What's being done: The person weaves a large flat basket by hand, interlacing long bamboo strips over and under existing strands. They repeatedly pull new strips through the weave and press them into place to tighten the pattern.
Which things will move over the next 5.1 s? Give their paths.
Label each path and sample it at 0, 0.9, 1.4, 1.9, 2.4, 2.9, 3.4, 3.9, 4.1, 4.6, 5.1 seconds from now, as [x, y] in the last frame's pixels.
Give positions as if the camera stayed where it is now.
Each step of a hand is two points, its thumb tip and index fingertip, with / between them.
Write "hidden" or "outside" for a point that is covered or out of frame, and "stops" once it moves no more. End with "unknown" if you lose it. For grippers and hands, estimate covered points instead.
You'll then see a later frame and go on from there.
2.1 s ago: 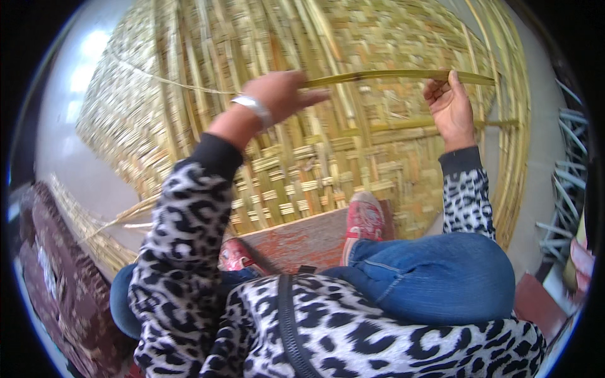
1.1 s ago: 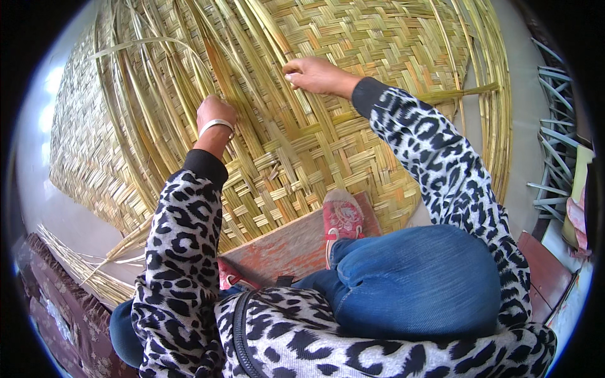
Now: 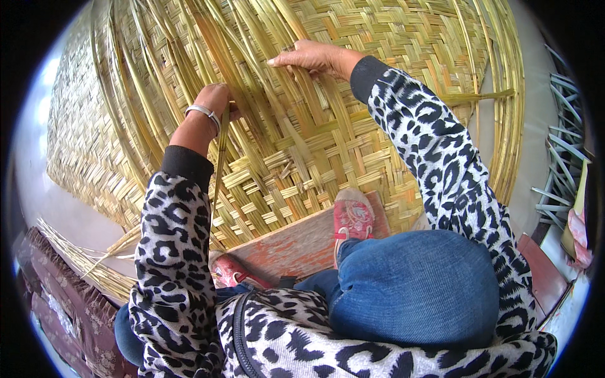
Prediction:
long yellow-green bamboo strip: [225, 118] [238, 125] [244, 126] [278, 111] [278, 112] [275, 113] [280, 112] [282, 111] [287, 122] [294, 127] [254, 145]
left hand: [226, 86]/[237, 91] [241, 83]/[266, 85] [240, 117]/[244, 114] [239, 134]/[227, 135] [234, 132]/[221, 135] [233, 130]/[222, 133] [236, 131]/[227, 132] [243, 128]/[234, 130] [248, 140]/[239, 140] [289, 148]/[284, 123] [286, 174]/[285, 160]
right hand: [268, 65]/[286, 70] [258, 44]/[248, 59] [303, 49]/[301, 53] [368, 70]/[369, 78] [373, 74]/[367, 78] [379, 74]/[374, 79] [384, 78]/[378, 89] [334, 85]/[344, 83] [335, 98]/[348, 97] [337, 107]/[349, 103] [293, 131]/[288, 129]

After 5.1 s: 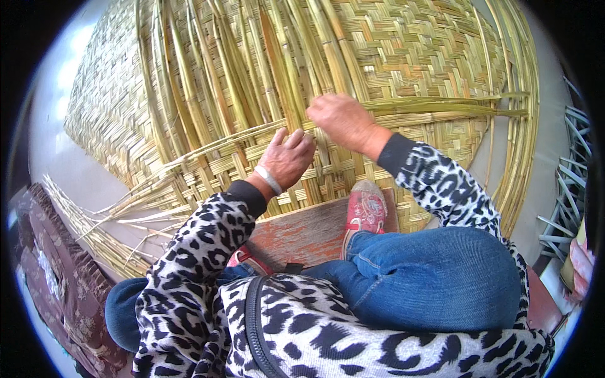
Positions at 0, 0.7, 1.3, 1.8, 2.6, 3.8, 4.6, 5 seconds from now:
long yellow-green bamboo strip: [282, 124] [256, 120] [274, 109] [269, 117] [264, 137] [245, 133] [232, 130] [231, 131]
left hand: [307, 158]/[308, 145] [218, 85]/[220, 79] [250, 86]/[241, 96] [240, 93]/[242, 89] [192, 141]/[185, 131] [120, 207]/[123, 202] [202, 117]/[196, 109] [217, 109]/[210, 113]
right hand: [321, 116]/[316, 114] [267, 125]/[268, 121] [273, 115]/[280, 114] [271, 124]/[267, 112] [286, 134]/[274, 127] [246, 135]/[243, 126] [228, 134]/[236, 130] [227, 136]/[239, 133]

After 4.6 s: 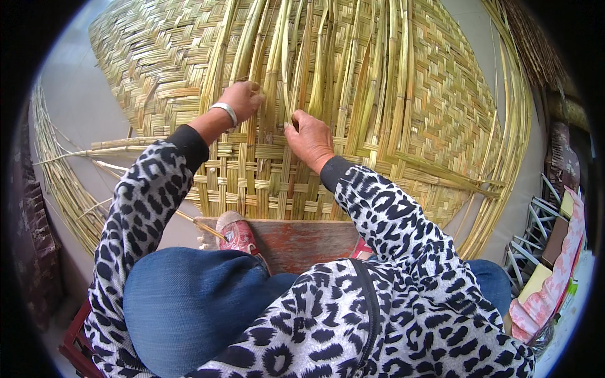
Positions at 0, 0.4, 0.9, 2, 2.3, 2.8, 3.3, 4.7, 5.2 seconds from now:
long yellow-green bamboo strip: [291, 123] [295, 124] [295, 125] [294, 123] [291, 128] [283, 130] [280, 134] [254, 121] [252, 122]
left hand: [262, 94]/[254, 83] [282, 96]/[266, 95] [290, 104]/[278, 108] [285, 101]/[284, 98] [279, 88]/[274, 79] [232, 124]/[231, 118] [184, 114]/[191, 99] [237, 106]/[231, 99] [228, 117]/[222, 109]
right hand: [287, 125]/[293, 125] [290, 126]/[301, 130] [291, 126]/[301, 130] [290, 130]/[293, 117] [292, 134]/[287, 121] [291, 132]/[292, 126] [298, 145]/[292, 137] [248, 119]/[258, 124] [246, 121]/[256, 125]

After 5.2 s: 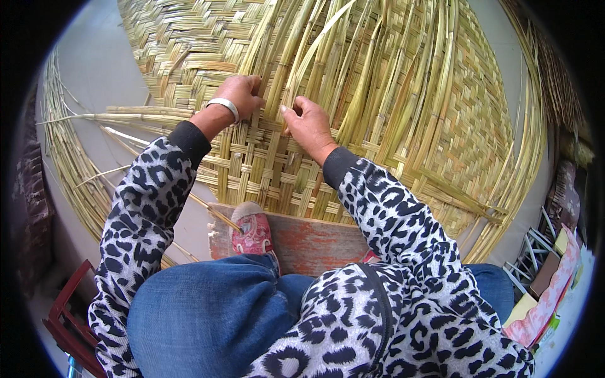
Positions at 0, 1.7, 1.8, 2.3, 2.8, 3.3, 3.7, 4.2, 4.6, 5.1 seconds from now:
long tan bamboo strip: [127, 147] [127, 147] [127, 147] [127, 147] [127, 147] [127, 147] [127, 147] [127, 147] [127, 147] [136, 176]
left hand: [261, 101]/[255, 92] [279, 93]/[271, 90] [279, 93]/[272, 90] [240, 98]/[241, 91] [236, 105]/[236, 99] [129, 101]/[126, 94] [228, 105]/[224, 99] [236, 103]/[224, 103] [225, 112]/[217, 109] [159, 155]/[163, 157]
right hand: [282, 109]/[290, 115] [281, 111]/[283, 111] [281, 113]/[282, 110] [282, 117]/[281, 109] [291, 133]/[283, 122] [289, 128]/[300, 131] [294, 128]/[300, 130] [294, 134]/[298, 114] [302, 142]/[292, 122] [302, 143]/[293, 120]

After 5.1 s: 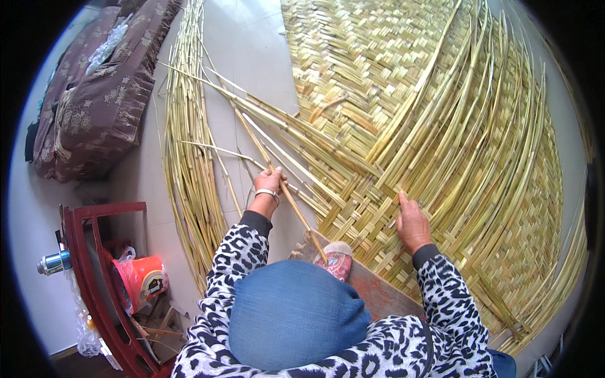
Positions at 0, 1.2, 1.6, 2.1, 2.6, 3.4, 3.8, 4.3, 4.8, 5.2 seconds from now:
long tan bamboo strip: [272, 170] [507, 188] [486, 221] [470, 215] [435, 224] [435, 241] [428, 234] [418, 232] [442, 233] [483, 213]
left hand: [278, 166]/[279, 170] [390, 173]/[397, 167] [386, 180]/[383, 176] [357, 156]/[362, 144] [377, 185]/[379, 185] [375, 192]/[376, 193] [378, 194]/[375, 193] [384, 201]/[380, 198] [352, 148]/[347, 144] [389, 123]/[384, 127]
right hand: [401, 215]/[402, 194] [519, 169]/[512, 157] [443, 204]/[434, 213] [435, 196]/[434, 202] [397, 202]/[397, 216] [390, 213]/[389, 225] [388, 217]/[392, 220] [387, 227]/[393, 229] [426, 229]/[430, 225] [465, 218]/[466, 210]

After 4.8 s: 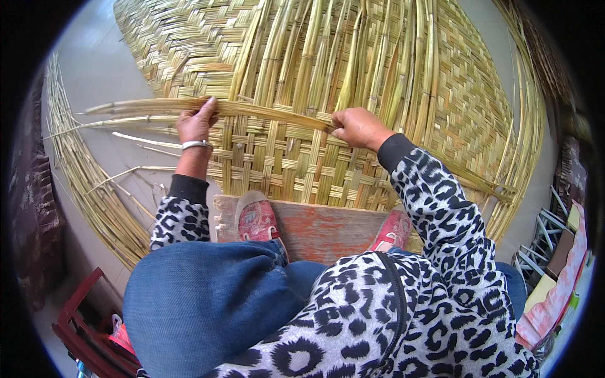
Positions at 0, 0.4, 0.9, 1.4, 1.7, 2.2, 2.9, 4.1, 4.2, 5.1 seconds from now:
long tan bamboo strip: [317, 124] [356, 78] [402, 96] [367, 77] [369, 79] [376, 82] [379, 101] [341, 99] [341, 99] [336, 103]
left hand: [212, 98]/[208, 98] [235, 52]/[238, 59] [320, 78]/[308, 71] [330, 84]/[310, 81] [333, 81]/[321, 76] [312, 33]/[334, 53] [371, 39]/[365, 50] [241, 75]/[238, 77] [242, 75]/[245, 79] [206, 72]/[186, 70]
right hand: [335, 133]/[338, 128] [376, 102]/[373, 94] [399, 94]/[402, 89] [367, 86]/[367, 86] [360, 77]/[360, 89] [367, 75]/[365, 82] [365, 90]/[355, 88] [371, 111]/[377, 119] [373, 108]/[377, 114] [367, 107]/[374, 112]

